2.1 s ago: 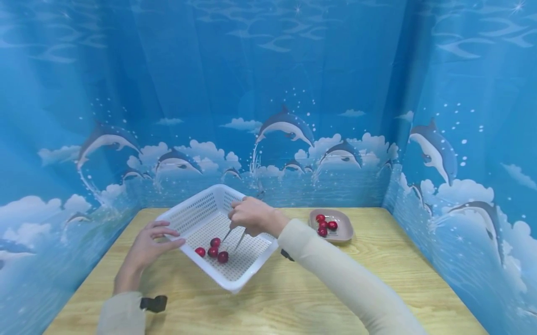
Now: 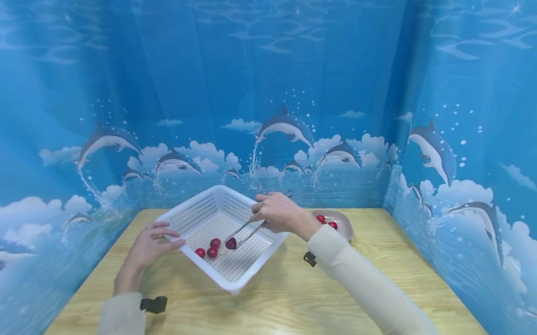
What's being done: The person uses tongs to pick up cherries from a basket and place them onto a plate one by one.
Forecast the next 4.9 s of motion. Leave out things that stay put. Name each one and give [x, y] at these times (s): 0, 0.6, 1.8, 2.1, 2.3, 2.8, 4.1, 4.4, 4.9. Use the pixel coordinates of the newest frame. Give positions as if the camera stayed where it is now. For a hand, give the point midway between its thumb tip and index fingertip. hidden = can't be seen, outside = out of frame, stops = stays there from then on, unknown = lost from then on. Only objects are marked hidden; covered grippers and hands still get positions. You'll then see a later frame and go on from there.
metal tongs: [255, 222] [266, 216] [296, 208] [302, 206] [306, 206] [317, 203] [343, 208] [350, 208] [356, 211]
dark red cherry: [231, 244] [241, 233] [268, 217] [273, 214] [278, 215] [288, 212] [315, 212] [321, 213] [329, 215]
right hand: [254, 226] [268, 219] [299, 209] [305, 208] [308, 208] [318, 207] [346, 209] [352, 211] [358, 213]

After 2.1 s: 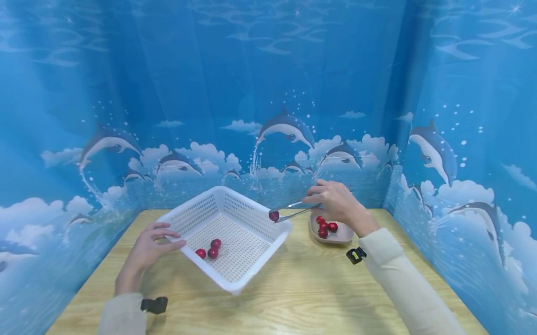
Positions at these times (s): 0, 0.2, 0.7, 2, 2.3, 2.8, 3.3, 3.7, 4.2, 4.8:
metal tongs: [302, 207] [306, 207] [317, 204] [344, 208] [350, 209] [357, 212] [361, 213] [359, 214] [357, 211] [339, 203]
dark red cherry: [274, 215] [278, 215] [288, 212] [315, 213] [321, 214] [329, 215] [332, 216] [328, 219] stops
right hand: [305, 208] [308, 208] [318, 208] [347, 209] [353, 211] [359, 213] [361, 215] [363, 217] [359, 213] [340, 206]

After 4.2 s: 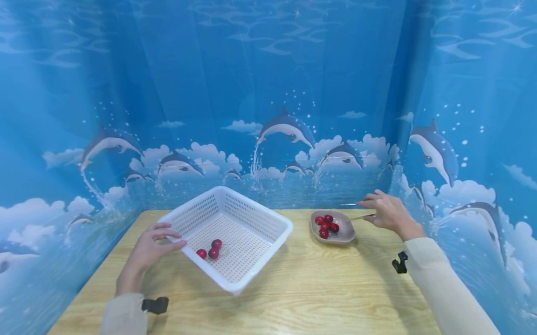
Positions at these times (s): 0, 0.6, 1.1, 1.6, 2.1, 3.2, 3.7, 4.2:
metal tongs: [357, 211] [339, 203] [326, 202] [311, 204] [288, 210] [261, 216] [251, 220] [241, 220]
right hand: [360, 213] [341, 206] [327, 205] [311, 205] [296, 209] [263, 216] [251, 220] [241, 223]

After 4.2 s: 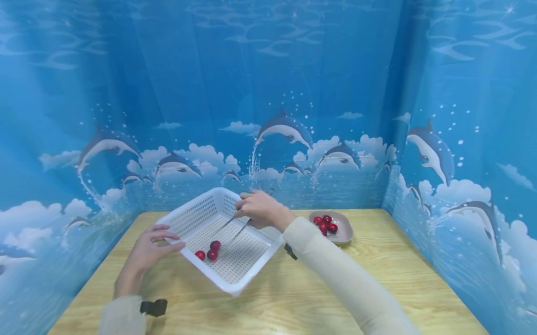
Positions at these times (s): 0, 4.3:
metal tongs: [240, 221] [251, 217]
dark red cherry: [212, 255] [227, 236]
right hand: [240, 223] [251, 219]

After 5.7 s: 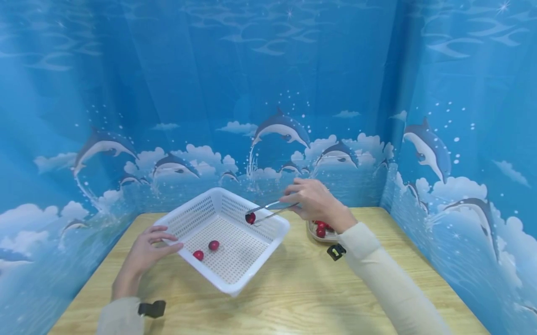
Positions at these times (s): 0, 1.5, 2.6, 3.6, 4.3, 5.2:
metal tongs: [278, 208] [325, 199] [354, 210] [360, 224] [359, 219] [339, 207]
dark red cherry: [250, 218] [294, 205] [322, 214] [330, 229] [330, 234] [330, 234]
right hand: [283, 207] [329, 201] [357, 212] [362, 225] [359, 221] [330, 211]

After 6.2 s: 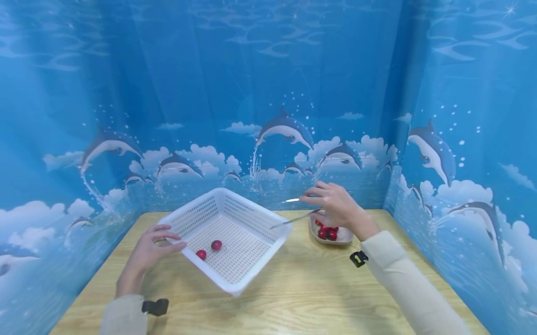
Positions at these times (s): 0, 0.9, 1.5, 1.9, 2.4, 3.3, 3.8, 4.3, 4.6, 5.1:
metal tongs: [303, 207] [272, 215] [263, 217] [255, 218] [243, 221] [231, 225] [229, 227] [229, 228] [233, 224] [237, 219]
right hand: [302, 209] [276, 214] [265, 217] [255, 218] [243, 223] [231, 229] [231, 229] [233, 228] [233, 226] [236, 223]

